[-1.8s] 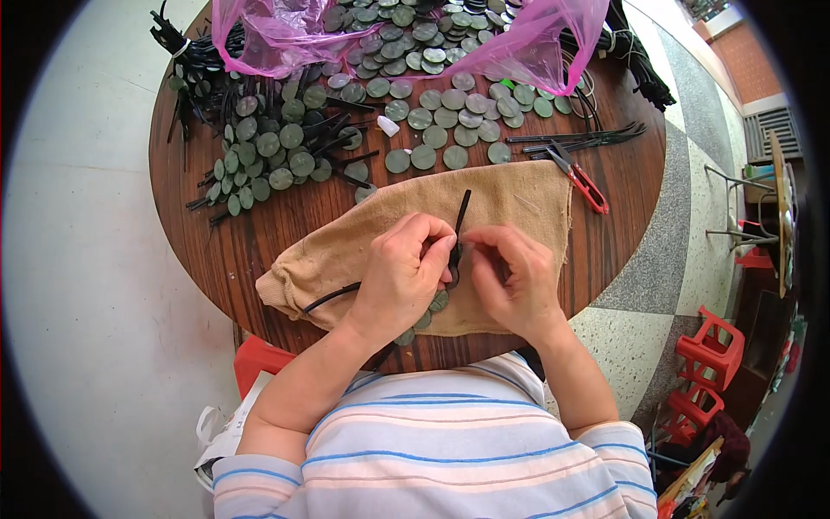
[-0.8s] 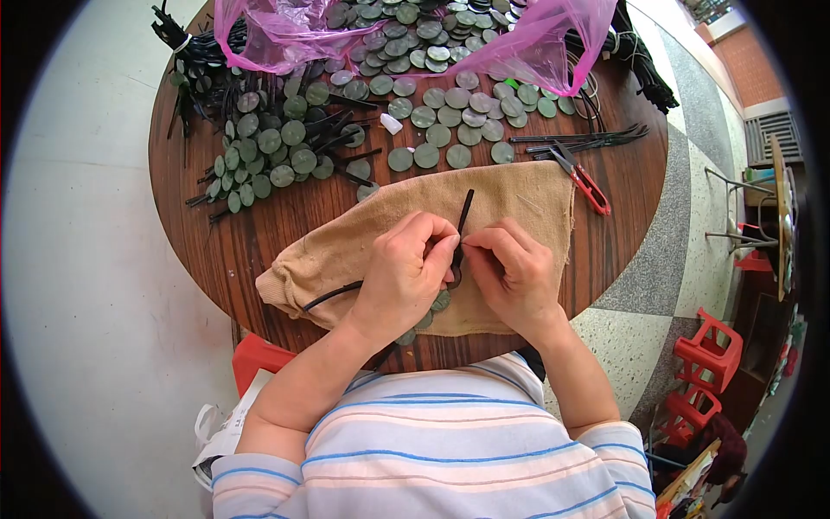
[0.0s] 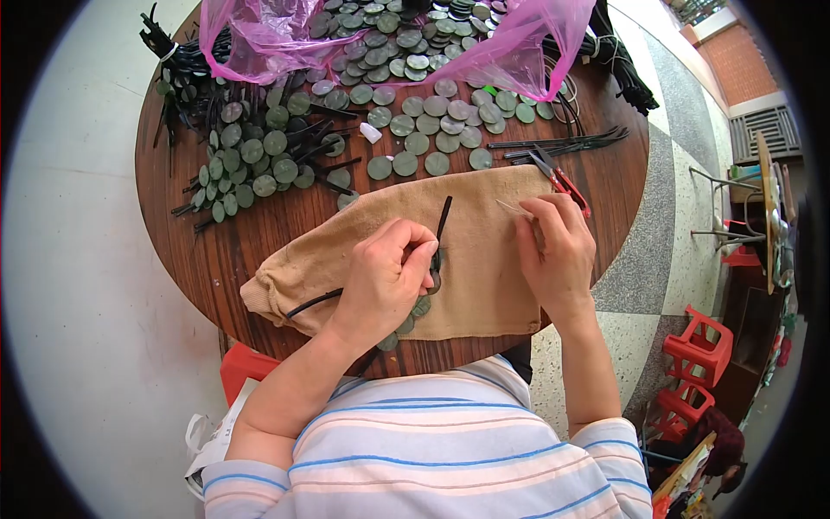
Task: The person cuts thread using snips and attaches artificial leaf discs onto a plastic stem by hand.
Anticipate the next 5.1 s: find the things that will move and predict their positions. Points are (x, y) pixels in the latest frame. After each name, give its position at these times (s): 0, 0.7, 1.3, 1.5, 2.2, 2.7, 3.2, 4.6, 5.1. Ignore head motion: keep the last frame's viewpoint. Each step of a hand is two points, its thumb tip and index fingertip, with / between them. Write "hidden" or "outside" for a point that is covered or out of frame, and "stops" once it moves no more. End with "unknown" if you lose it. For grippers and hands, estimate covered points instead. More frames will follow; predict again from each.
thin metal sewing needle: (511, 208) (525, 213) (460, 251) (461, 251) (451, 246) (448, 247) (454, 244) hidden hidden
right hand: (522, 221)/(525, 209) (534, 227)/(536, 223) (483, 263)/(476, 254) (483, 263)/(474, 253) (482, 255)/(461, 241) (481, 256)/(459, 240) (483, 254)/(468, 238) (444, 261)/(448, 256) (442, 260)/(445, 252)

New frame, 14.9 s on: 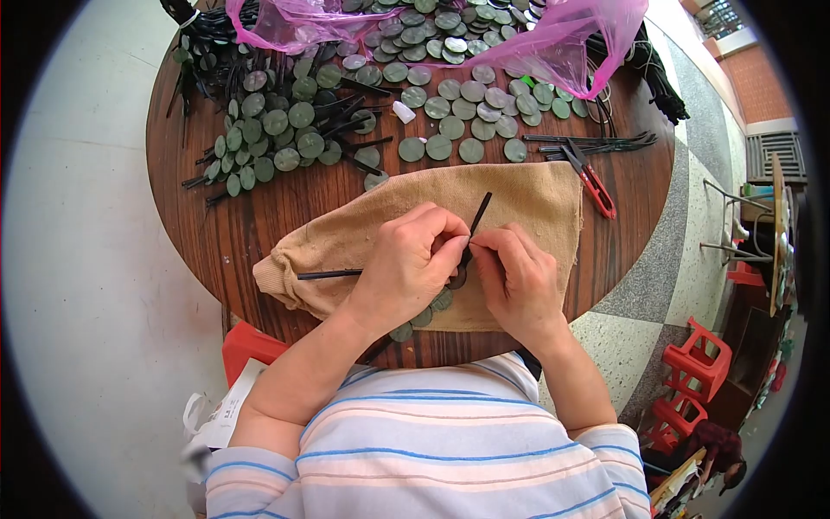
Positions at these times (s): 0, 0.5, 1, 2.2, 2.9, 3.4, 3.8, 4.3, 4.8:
black stem with green leaf discs: (462, 266) (462, 267) (462, 267) (457, 282) stops
thin metal sewing needle: hidden hidden (491, 247) hidden hidden hidden hidden (477, 262) hidden
left hand: (460, 241)/(463, 240) (458, 246)/(460, 240) (459, 243)/(459, 241) (461, 259)/(463, 253) stops
right hand: (476, 249)/(479, 244) (476, 248)/(480, 242) (514, 245)/(514, 235) (513, 270)/(519, 263) (516, 274)/(501, 257) (506, 270)/(491, 252) (511, 269)/(511, 258) (487, 269)/(486, 260) (478, 267)/(478, 259)

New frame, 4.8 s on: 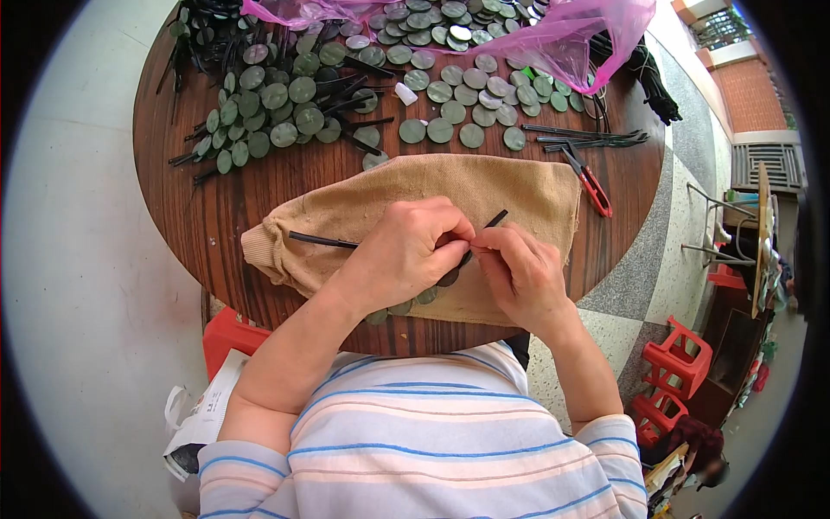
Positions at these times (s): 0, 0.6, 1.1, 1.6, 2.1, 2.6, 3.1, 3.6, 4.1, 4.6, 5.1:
thin metal sewing needle: hidden hidden (479, 249) (488, 250) hidden hidden hidden (533, 216) stops
right hand: (477, 252)/(478, 243) (502, 257)/(505, 239) (483, 257)/(486, 249) (496, 257)/(501, 251) (497, 251)/(501, 235) (502, 241)/(504, 235) (530, 228)/(536, 220) (480, 250)/(486, 235) (487, 248)/(493, 241) stops

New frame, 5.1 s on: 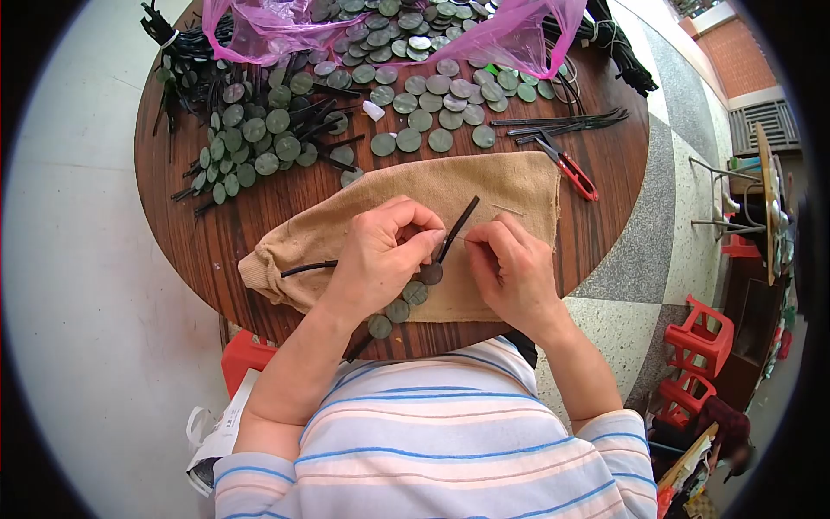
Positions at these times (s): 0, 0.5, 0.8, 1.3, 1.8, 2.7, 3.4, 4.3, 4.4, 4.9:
right hand: (471, 247)/(474, 243) (468, 245)/(470, 237) (464, 243)/(469, 236) (466, 246)/(470, 239) (463, 244)/(468, 239) (452, 257)/(453, 243) (455, 252)/(444, 227) (453, 253)/(449, 240) (450, 253)/(446, 239) (451, 253)/(454, 246)

